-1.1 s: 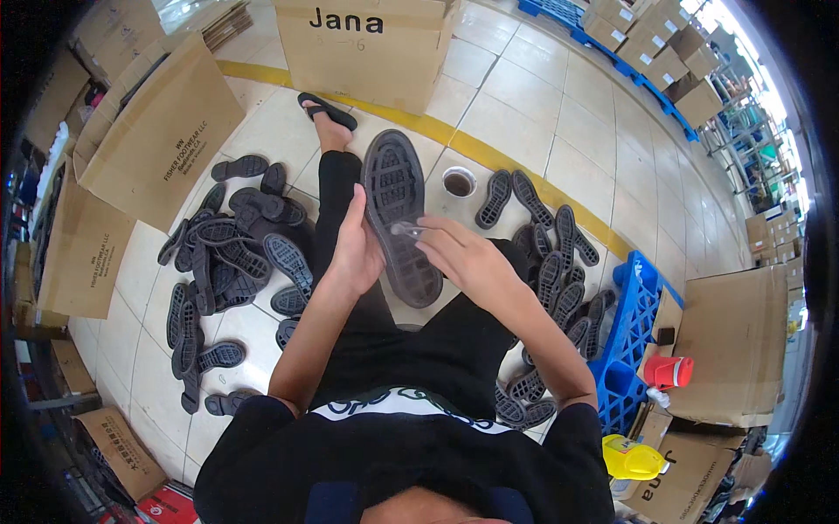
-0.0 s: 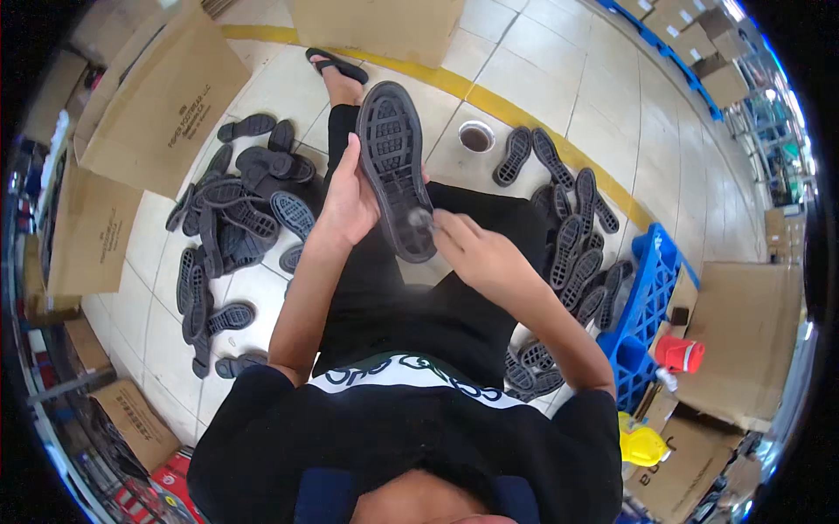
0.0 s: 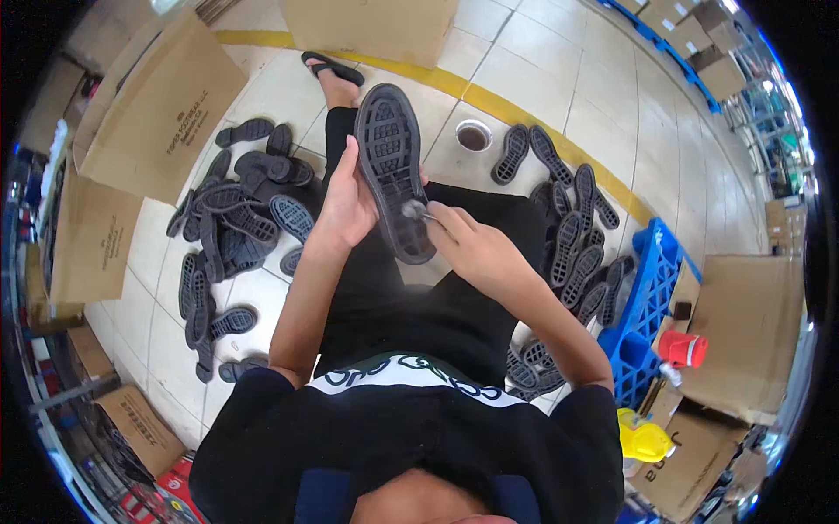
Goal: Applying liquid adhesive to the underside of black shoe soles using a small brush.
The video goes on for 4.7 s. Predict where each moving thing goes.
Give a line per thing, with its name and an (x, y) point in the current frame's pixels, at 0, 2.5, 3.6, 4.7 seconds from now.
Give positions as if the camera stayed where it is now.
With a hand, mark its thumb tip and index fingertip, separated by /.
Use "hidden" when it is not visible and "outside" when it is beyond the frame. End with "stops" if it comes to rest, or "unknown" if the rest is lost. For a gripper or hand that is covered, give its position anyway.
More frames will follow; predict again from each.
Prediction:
black shoe sole: hidden (348, 327) (298, 313) (441, 251)
small metal adhesive brush: (419, 211) (526, 196) (535, 209) (505, 177)
left hand: (352, 134)/(407, 139) (341, 319)/(312, 325) (285, 317)/(283, 320) (451, 216)/(447, 225)
right hand: (450, 250)/(439, 235) (537, 210)/(528, 205) (535, 216)/(526, 209) (512, 178)/(507, 182)

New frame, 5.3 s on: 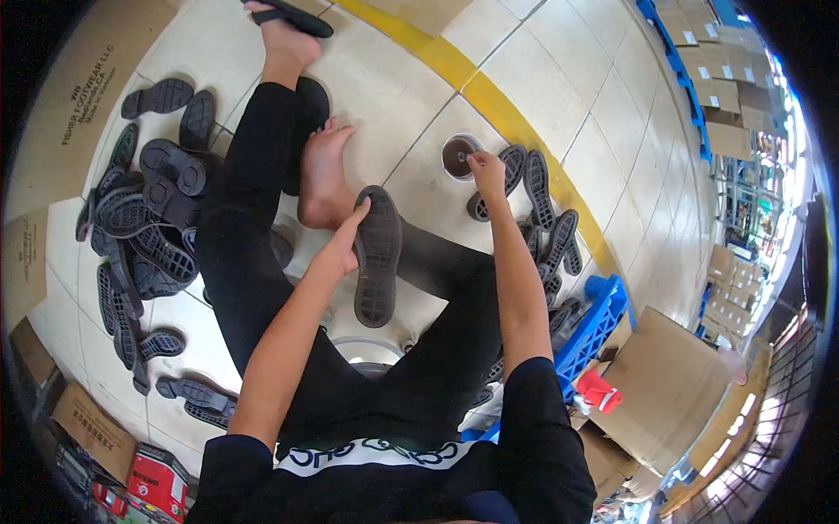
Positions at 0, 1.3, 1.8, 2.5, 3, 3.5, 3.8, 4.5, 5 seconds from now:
black shoe sole: (376, 255) (386, 224) (390, 270) (441, 365) (440, 369) (437, 378) (408, 364) (409, 365) (411, 371)
small metal adhesive brush: (465, 159) hidden (421, 273) (520, 378) (507, 380) (450, 404) (421, 408) (467, 378) (456, 340)
left hand: (369, 200)/(390, 214) (381, 198)/(405, 210) (371, 245)/(402, 236) (412, 376)/(458, 336) (420, 400)/(451, 333) (405, 382)/(460, 350) (356, 367)/(444, 330) (365, 353)/(445, 339) (372, 361)/(446, 345)
right hand: (470, 156)/(472, 156) (497, 156)/(500, 157) (461, 274)/(451, 270) (536, 392)/(518, 387) (525, 390)/(507, 388) (471, 412)/(478, 403) (436, 416)/(447, 414) (484, 386)/(498, 383) (469, 357)/(476, 355)

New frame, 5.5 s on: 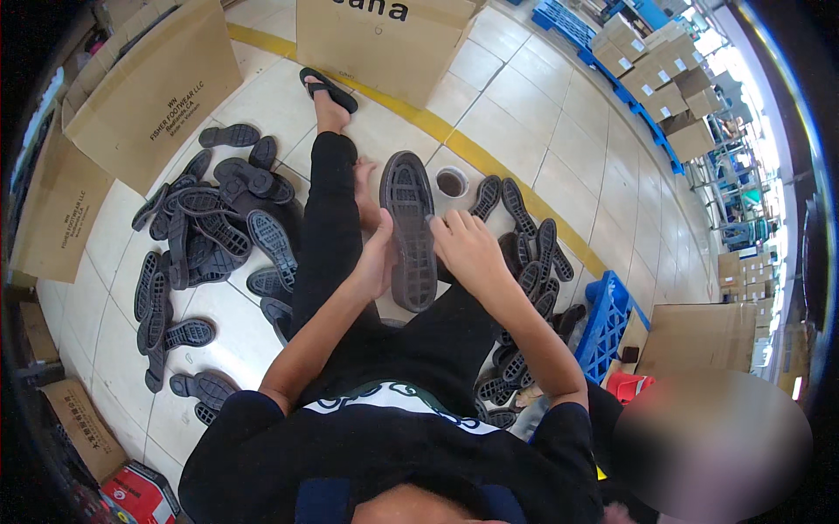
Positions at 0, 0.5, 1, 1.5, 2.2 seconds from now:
black shoe sole: (409, 231) (393, 220) (398, 226) stops
small metal adhesive brush: (431, 220) (430, 274) (414, 234) (418, 292) (418, 244)
left hand: (381, 208)/(425, 216) (359, 202)/(409, 204) (361, 206)/(412, 206) stops
right hand: (441, 243)/(440, 225) (447, 288)/(444, 278) (428, 252)/(430, 242) (436, 306)/(430, 297) (431, 272)/(428, 263)

